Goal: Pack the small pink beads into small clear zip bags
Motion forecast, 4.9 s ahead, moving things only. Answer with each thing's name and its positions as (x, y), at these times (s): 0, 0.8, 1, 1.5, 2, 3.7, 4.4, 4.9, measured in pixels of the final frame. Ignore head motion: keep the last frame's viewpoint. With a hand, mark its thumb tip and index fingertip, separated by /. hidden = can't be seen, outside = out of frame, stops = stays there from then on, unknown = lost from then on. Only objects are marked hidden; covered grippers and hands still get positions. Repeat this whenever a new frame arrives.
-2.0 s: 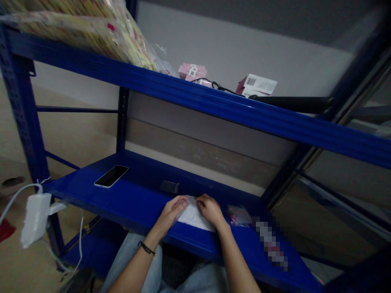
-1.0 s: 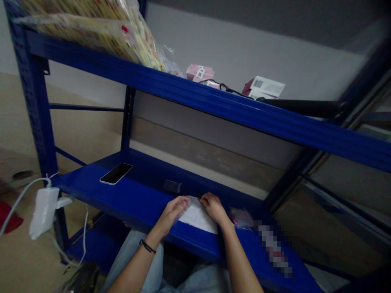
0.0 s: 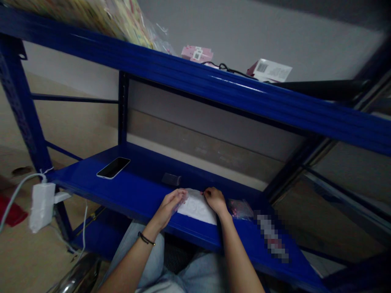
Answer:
small clear zip bag: (180, 202) (178, 201) (178, 202) (179, 202) (182, 222) hidden (244, 209) (244, 209)
small clear zip bag: (171, 179) (171, 179) (171, 179) (171, 179) (171, 179) (171, 179) (176, 177) (181, 204)
left hand: (182, 194)/(186, 193) (182, 193)/(186, 192) (180, 192)/(185, 191) (180, 192)/(186, 190) (184, 207)/(185, 210) (173, 185)/(173, 181) (181, 187)/(181, 176) (185, 216)/(190, 198)
right hand: (207, 192)/(204, 194) (209, 192)/(207, 194) (206, 185)/(204, 186) (186, 189)/(181, 191) (193, 211)/(190, 214) unknown

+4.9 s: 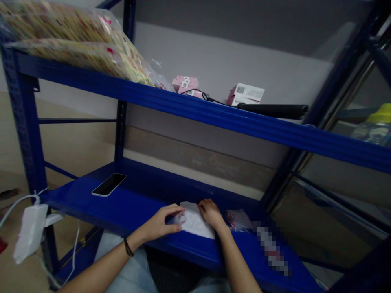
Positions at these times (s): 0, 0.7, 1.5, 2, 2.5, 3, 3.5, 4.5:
small clear zip bag: (177, 218) (179, 222) (177, 221) (177, 219) (176, 218) (177, 222) (177, 226) (178, 240)
left hand: (181, 230)/(186, 212) (184, 234)/(187, 212) (182, 234)/(184, 212) (183, 229)/(185, 210) (185, 227)/(187, 213) (183, 232)/(187, 214) (185, 243)/(190, 221) (181, 221)/(180, 230)
right hand: (202, 206)/(199, 208) (203, 211)/(193, 208) (201, 204)/(199, 205) (192, 202)/(190, 204) (182, 217)/(179, 218) (189, 217)/(180, 215) (185, 222)/(182, 225) (190, 226)/(189, 233)

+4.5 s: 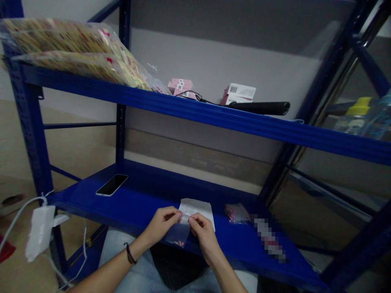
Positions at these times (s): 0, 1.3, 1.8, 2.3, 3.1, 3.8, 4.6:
small clear zip bag: (179, 232) (183, 253) hidden hidden hidden hidden hidden
left hand: (181, 215)/(181, 223) (184, 240)/(169, 249) (173, 218)/(161, 229) stops
right hand: (190, 219)/(189, 226) (191, 244)/(198, 250) unknown

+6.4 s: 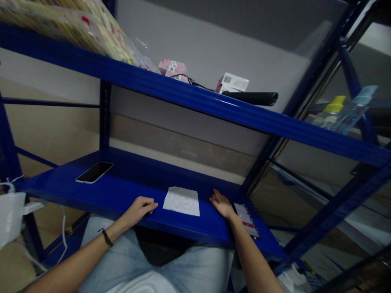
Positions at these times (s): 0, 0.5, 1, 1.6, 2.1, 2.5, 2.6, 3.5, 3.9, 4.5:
small clear zip bag: hidden hidden hidden (221, 202) (220, 202) (205, 198) (190, 206) (167, 229) stops
left hand: (159, 203)/(149, 214) (159, 203)/(149, 214) (160, 203)/(149, 214) (160, 204)/(149, 214) (160, 203)/(149, 214) (172, 209)/(172, 212) (175, 213)/(177, 213) (167, 228)/(164, 237) (165, 231)/(161, 239) (170, 226)/(166, 239)
right hand: (211, 198)/(214, 191) (211, 199)/(212, 191) (210, 198)/(212, 192) (230, 198)/(231, 200) (232, 204)/(229, 202) (204, 201)/(203, 204) (192, 206)/(192, 210) (171, 231)/(171, 239) (171, 232)/(173, 231) (171, 228)/(172, 224)

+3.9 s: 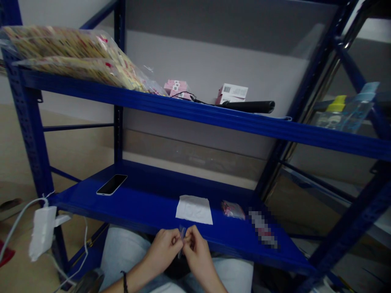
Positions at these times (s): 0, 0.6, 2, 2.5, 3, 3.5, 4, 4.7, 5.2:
small clear zip bag: (182, 239) (183, 241) (184, 251) (181, 218) (196, 207) (169, 184) (167, 186) (164, 189) (164, 189)
bunch of small pink beads: hidden hidden hidden hidden (198, 213) (203, 196) (201, 201) (197, 207) (197, 207)
left hand: (179, 240)/(177, 248) (185, 235)/(181, 248) (190, 271)/(193, 240) (186, 229)/(187, 210) (197, 207)/(201, 206) (171, 190)/(173, 180) (173, 200)/(172, 189) (187, 211)/(189, 202) (188, 219)/(189, 210)
right hand: (185, 241)/(187, 240) (186, 237)/(186, 233) (186, 254)/(184, 251) (202, 212)/(197, 211) (195, 201)/(191, 206) (203, 184)/(203, 191) (192, 197)/(191, 199) (214, 188)/(213, 191) (238, 206)/(241, 207)

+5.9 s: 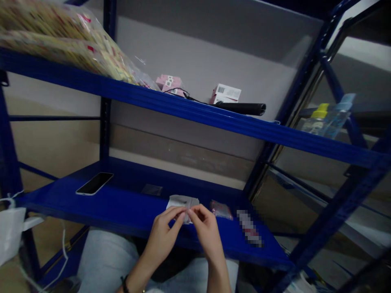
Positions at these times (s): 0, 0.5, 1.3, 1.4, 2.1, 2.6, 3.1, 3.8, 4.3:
small clear zip bag: (187, 216) (169, 214) (166, 217) (165, 219) (163, 219) (170, 223) (168, 241) (163, 243) (175, 221)
left hand: (185, 214)/(190, 211) (174, 220)/(172, 221) (172, 221)/(178, 224) (173, 223)/(179, 227) (173, 221)/(177, 224) (168, 224)/(171, 231) (164, 232)/(164, 237) (167, 270)/(175, 232) (179, 230)/(183, 212)
right hand: (190, 210)/(188, 215) (173, 220)/(167, 222) (170, 225)/(169, 223) (171, 225)/(169, 226) (175, 221)/(170, 220) (172, 226)/(169, 225) (178, 242)/(168, 251) (167, 248)/(164, 245) (190, 214)/(184, 210)

